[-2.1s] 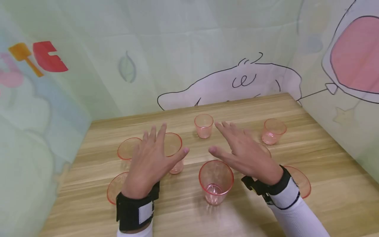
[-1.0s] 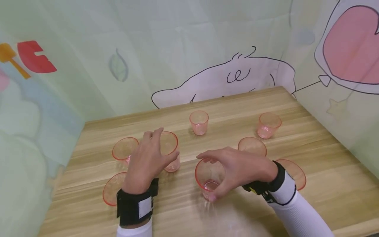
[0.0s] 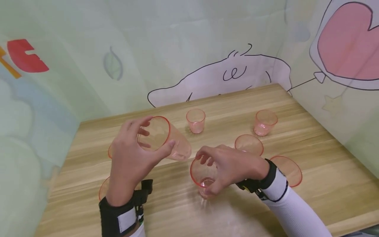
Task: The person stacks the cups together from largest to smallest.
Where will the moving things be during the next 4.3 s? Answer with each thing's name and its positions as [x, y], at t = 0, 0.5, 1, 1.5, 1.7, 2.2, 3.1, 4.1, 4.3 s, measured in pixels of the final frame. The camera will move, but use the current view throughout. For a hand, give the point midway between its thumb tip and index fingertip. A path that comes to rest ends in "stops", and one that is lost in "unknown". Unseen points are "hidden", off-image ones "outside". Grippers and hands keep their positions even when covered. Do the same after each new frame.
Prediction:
large pink transparent plastic cup: [166, 139] [165, 139] [173, 146] [182, 156] [189, 159] [196, 163] [201, 169] stops
left hand: [158, 130] [147, 128] [153, 133] [168, 139] [183, 146] [199, 154] [203, 162] stops

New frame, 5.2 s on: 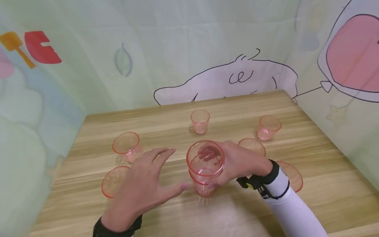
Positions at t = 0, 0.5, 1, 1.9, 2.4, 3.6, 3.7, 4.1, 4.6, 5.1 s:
pink transparent plastic cup: [115, 182] [115, 182] [115, 182] [115, 182] [119, 182] [140, 163] [144, 160] [148, 152] [142, 147] [137, 146]
left hand: [175, 166] [155, 166] [142, 169] [124, 171] [123, 172] [149, 149] [154, 147] [161, 142] [155, 139] [150, 135]

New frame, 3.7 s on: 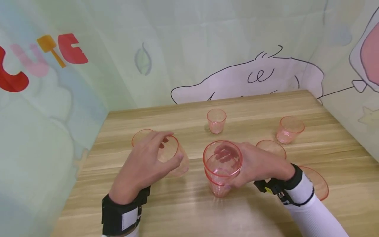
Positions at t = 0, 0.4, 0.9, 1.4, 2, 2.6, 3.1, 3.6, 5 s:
pink transparent plastic cup: [170, 156] [176, 149] [175, 145] [175, 143] [180, 143] [192, 148] [206, 155] [210, 155] [222, 157]
left hand: [171, 144] [179, 140] [173, 136] [169, 133] [172, 134] [180, 139] [202, 148] [212, 151] [219, 151]

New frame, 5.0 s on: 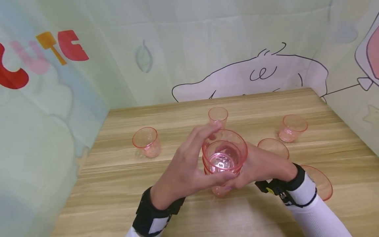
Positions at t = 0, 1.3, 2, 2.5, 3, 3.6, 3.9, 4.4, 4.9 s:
left hand: [221, 150] [186, 139] [173, 132] [157, 128] [147, 130] [141, 134] [141, 134] [141, 134] [142, 130]

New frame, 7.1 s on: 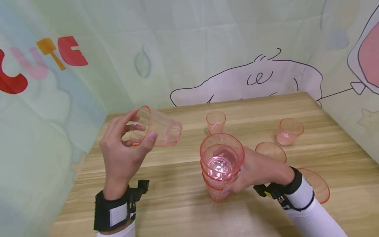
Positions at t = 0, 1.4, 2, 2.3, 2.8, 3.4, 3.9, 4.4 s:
pink transparent plastic cup: [156, 128] [172, 134] [193, 136] [201, 140] [217, 145] [223, 149] stops
left hand: [141, 122] [150, 129] [173, 133] [179, 136] [199, 140] [211, 142] [219, 148] [222, 152]

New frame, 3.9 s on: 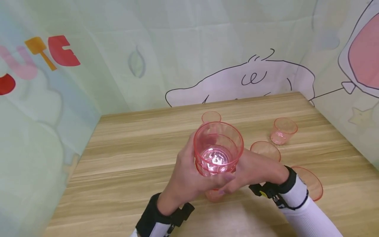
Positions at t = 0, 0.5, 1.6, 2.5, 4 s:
pink transparent plastic cup: [266, 151] [266, 151] [266, 151] [266, 151] [259, 155]
left hand: [214, 148] [216, 152] [215, 159] [214, 165] [212, 167]
right hand: [203, 173] [204, 171] [226, 158] [236, 149] [245, 148]

